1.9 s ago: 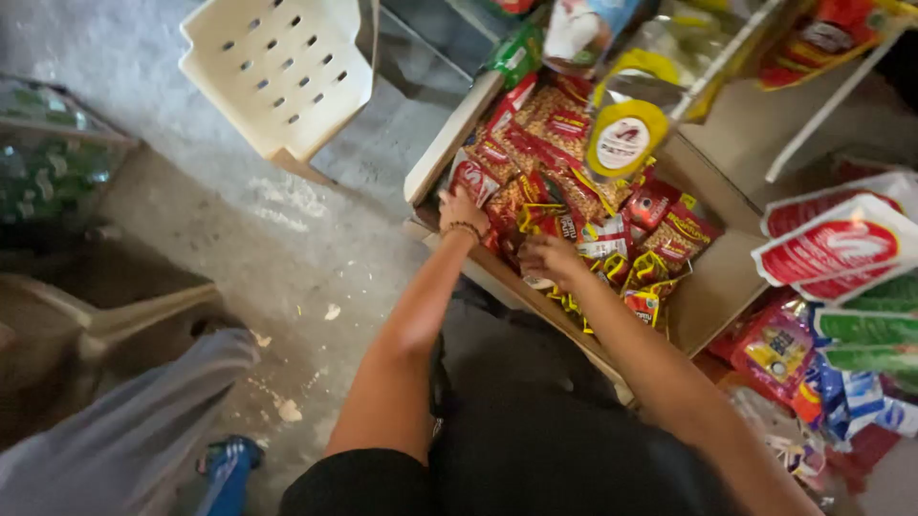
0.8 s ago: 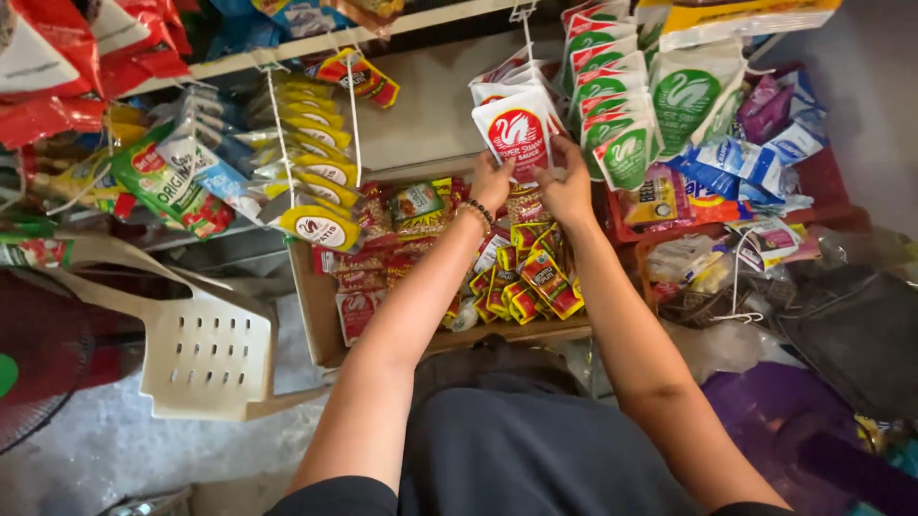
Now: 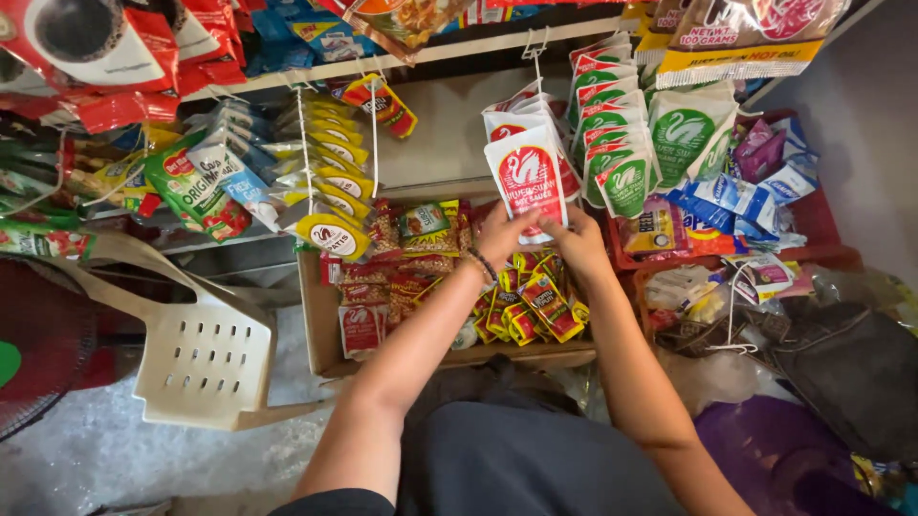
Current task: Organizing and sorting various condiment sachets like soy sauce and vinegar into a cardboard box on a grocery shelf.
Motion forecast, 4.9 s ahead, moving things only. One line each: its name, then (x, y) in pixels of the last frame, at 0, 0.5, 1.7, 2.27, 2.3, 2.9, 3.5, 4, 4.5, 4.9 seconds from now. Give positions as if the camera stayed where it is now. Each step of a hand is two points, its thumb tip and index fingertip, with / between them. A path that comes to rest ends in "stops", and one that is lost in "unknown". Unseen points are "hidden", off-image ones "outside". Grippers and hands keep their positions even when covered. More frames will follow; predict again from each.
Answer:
red and white soy sauce sachet: (526, 181) (534, 220) (418, 357) (358, 354) stops
red and white soy sauce sachet: (514, 126) (514, 126) (514, 126) (514, 126) (514, 126) (514, 126) (514, 126) (479, 183) (495, 203) (516, 242)
left hand: (536, 211)/(536, 202) (539, 252)/(530, 235) (433, 362)/(421, 353) (357, 363)/(351, 352) (355, 364)/(350, 351) (376, 352)/(348, 343) (475, 284)/(465, 277) (488, 202)/(463, 175) (500, 231)/(504, 223) (523, 272)/(514, 250)
right hand: (544, 219)/(544, 213) (548, 258)/(544, 250) (436, 363)/(435, 371) (392, 372)/(391, 376) (391, 374)/(391, 376) (414, 368)/(415, 364) (483, 281)/(487, 267) (492, 237)/(512, 199) (506, 241)/(511, 225) (529, 281)/(532, 257)

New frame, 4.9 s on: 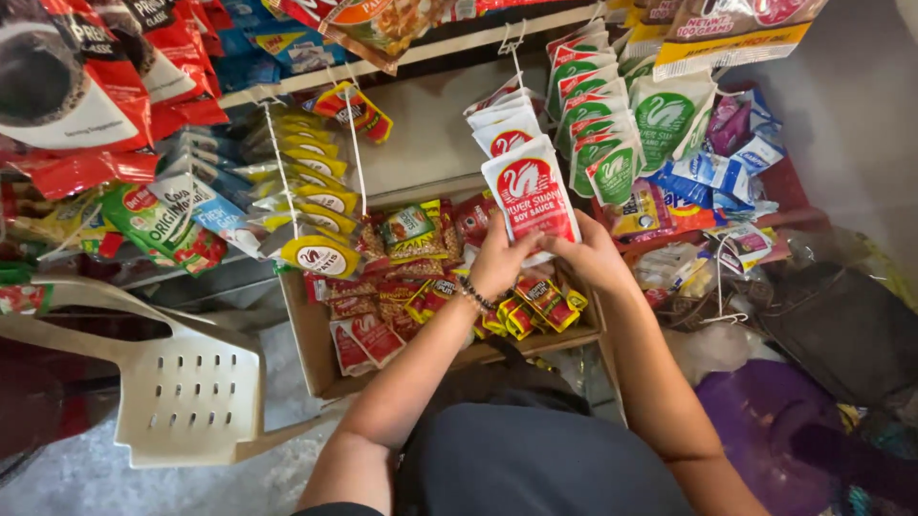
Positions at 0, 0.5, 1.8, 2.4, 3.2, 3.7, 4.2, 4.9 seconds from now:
red and white soy sauce sachet: (531, 198) (516, 265) (338, 355) (337, 339) stops
red and white soy sauce sachet: (508, 140) (508, 140) (508, 140) (508, 140) (500, 159) (498, 167) (514, 193) (458, 271)
left hand: (537, 231)/(525, 211) (533, 291)/(521, 265) (337, 366)/(332, 368) (434, 331)/(428, 327) (509, 184)/(495, 172) (501, 202)/(503, 195) (528, 227)/(514, 200) (488, 291)/(481, 267)
right hand: (545, 239)/(544, 216) (536, 300)/(541, 282) (386, 375)/(386, 373) (439, 326)/(435, 322) (526, 199)/(543, 161) (521, 208)/(522, 199) (546, 230)/(553, 227) (516, 291)/(523, 286)

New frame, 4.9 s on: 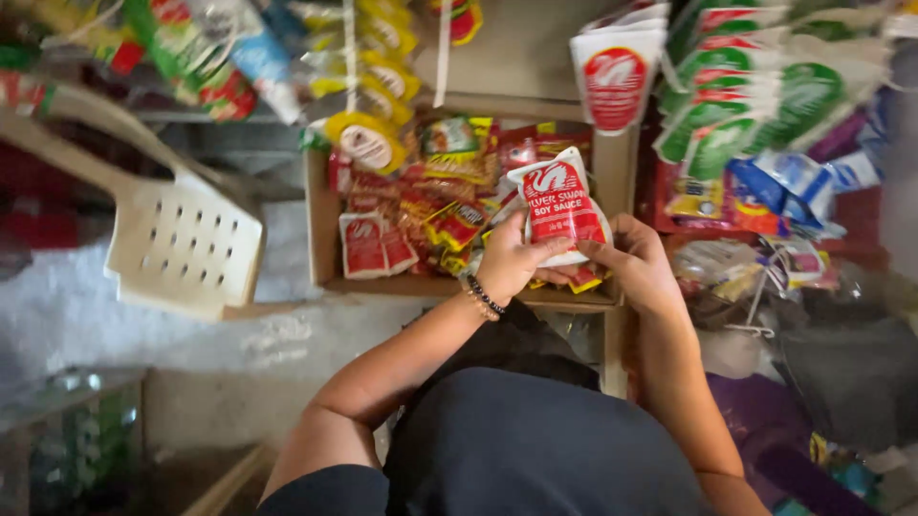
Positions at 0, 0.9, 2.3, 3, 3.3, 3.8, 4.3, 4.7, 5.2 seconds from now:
red and white soy sauce sachet: (561, 208) (345, 259) (392, 224) (392, 224) (392, 224) (392, 224) (392, 224) (392, 224) hidden
red and white soy sauce sachet: (614, 83) (614, 83) (614, 83) (569, 75) (572, 90) (600, 133) (552, 188) (453, 230) (370, 237)
left hand: (566, 238)/(560, 209) (356, 281)/(345, 268) (555, 171)/(558, 169) (564, 120)/(557, 111) (567, 135)/(570, 114) (609, 175)/(598, 129) (559, 229)/(551, 177) (463, 245)/(464, 225) (380, 251)/(362, 232)
right hand: (588, 244)/(596, 241) (391, 288)/(390, 294) (567, 163)/(567, 142) (573, 117)/(603, 81) (582, 134)/(593, 126) (615, 173)/(607, 176) (565, 224)/(557, 229) (471, 243)/(487, 254) (411, 269)/(406, 264)

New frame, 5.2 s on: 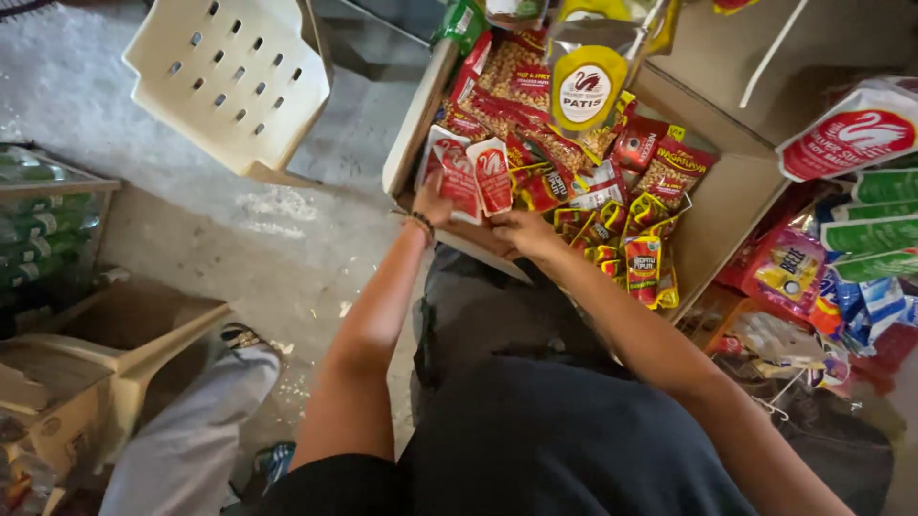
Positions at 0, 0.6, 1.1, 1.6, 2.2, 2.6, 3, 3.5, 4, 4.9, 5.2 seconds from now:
red and white soy sauce sachet: (849, 140) (849, 140) (849, 140) (849, 140) (840, 108) (859, 157) (830, 209) (653, 185) (465, 171) (459, 165) (468, 145)
left hand: (454, 193)/(444, 164) (495, 205)/(452, 179) (625, 201)/(618, 191) (754, 140)/(749, 133) (773, 135)/(763, 114) (813, 193)/(808, 174) (802, 250)/(816, 205) (658, 227)/(653, 200) (475, 191)/(460, 169) (449, 179)/(424, 166) (536, 164)/(535, 157)
right hand: (493, 232)/(486, 224) (510, 223)/(505, 215) (627, 200)/(622, 191) (771, 152)/(843, 129) (771, 161)/(824, 132) (797, 207)/(776, 211) (774, 262)/(765, 256) (640, 239)/(633, 246) (477, 205)/(478, 213) (478, 203)/(469, 193) (559, 168)/(550, 155)

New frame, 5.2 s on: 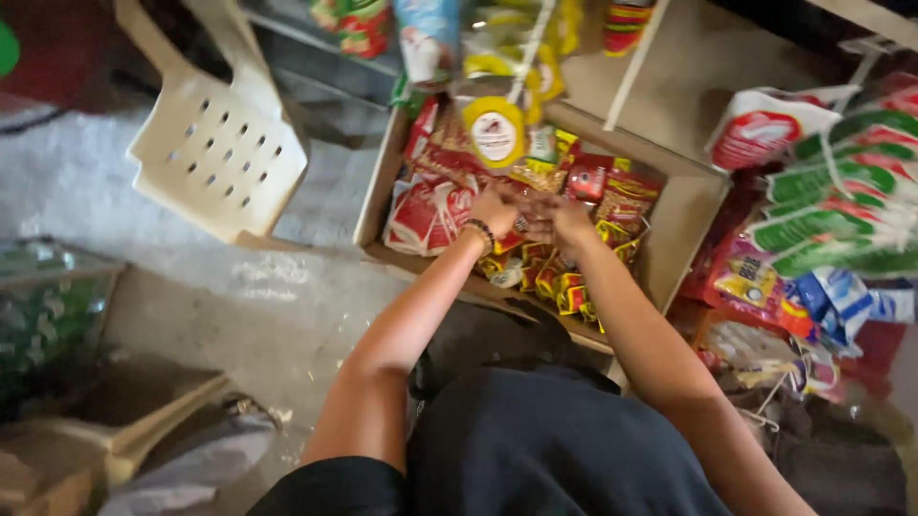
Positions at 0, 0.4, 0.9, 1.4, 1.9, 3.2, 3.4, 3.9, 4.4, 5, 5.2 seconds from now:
red and white soy sauce sachet: (757, 135) (757, 135) (740, 93) (755, 105) (769, 160) (417, 207) (402, 209) (413, 172) stops
red and white soy sauce sachet: hidden hidden (750, 75) (750, 75) (750, 75) (750, 75) (750, 75) (750, 75) (750, 75) (718, 54) (721, 48)
left hand: (515, 205)/(514, 199) (647, 157)/(636, 146) (696, 124)/(688, 84) (727, 136)/(726, 128) (763, 191)/(763, 165) (422, 216)/(418, 201) (393, 214)/(383, 204) (430, 207)/(389, 195) (606, 166)/(595, 158) (679, 84)/(676, 46) (695, 67)/(692, 43)
right hand: (536, 206)/(527, 196) (683, 153)/(680, 145) (714, 120)/(753, 93) (727, 153)/(751, 138) (754, 203)/(774, 192) (434, 236)/(435, 232) (442, 240)/(439, 229) (475, 209)/(475, 201) (611, 149)/(619, 133) (696, 83)/(772, 58) (689, 90)/(767, 53)

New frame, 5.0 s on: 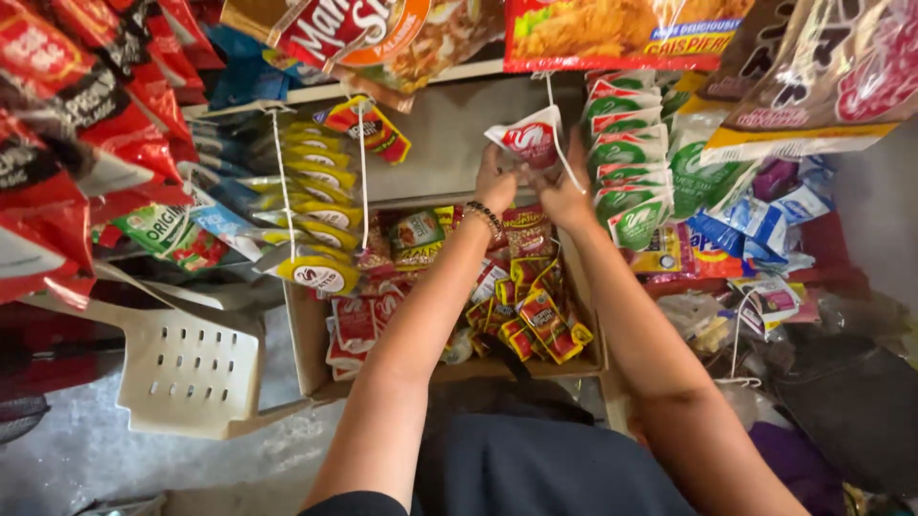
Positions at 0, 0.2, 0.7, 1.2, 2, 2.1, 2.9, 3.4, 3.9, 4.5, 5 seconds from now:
red and white soy sauce sachet: (528, 145) (522, 145) (530, 183) (547, 219) (521, 310) (493, 322) (328, 341) stops
green and white vinegar sachet: (638, 224) (638, 224) (638, 224) (638, 224) (638, 224) (638, 224) (638, 224) (638, 224) (638, 224) (638, 224) (608, 219)
left hand: (523, 166)/(505, 138) (521, 155)/(511, 136) (534, 205)/(527, 190) (559, 243)/(552, 220) (542, 322)/(533, 297) (516, 331)/(507, 308) (347, 340)/(341, 333) (336, 342)/(324, 336) (427, 328)/(403, 303) (572, 268)/(563, 243) (613, 245)/(602, 222)
right hand: (526, 171)/(575, 126) (523, 179)/(565, 128) (536, 219)/(550, 204) (564, 256)/(574, 254) (546, 338)/(552, 324) (525, 344)/(529, 337) (422, 381)/(424, 359) (442, 371)/(444, 357) (499, 341)/(502, 327) (605, 262)/(623, 238) (633, 265)/(620, 261)

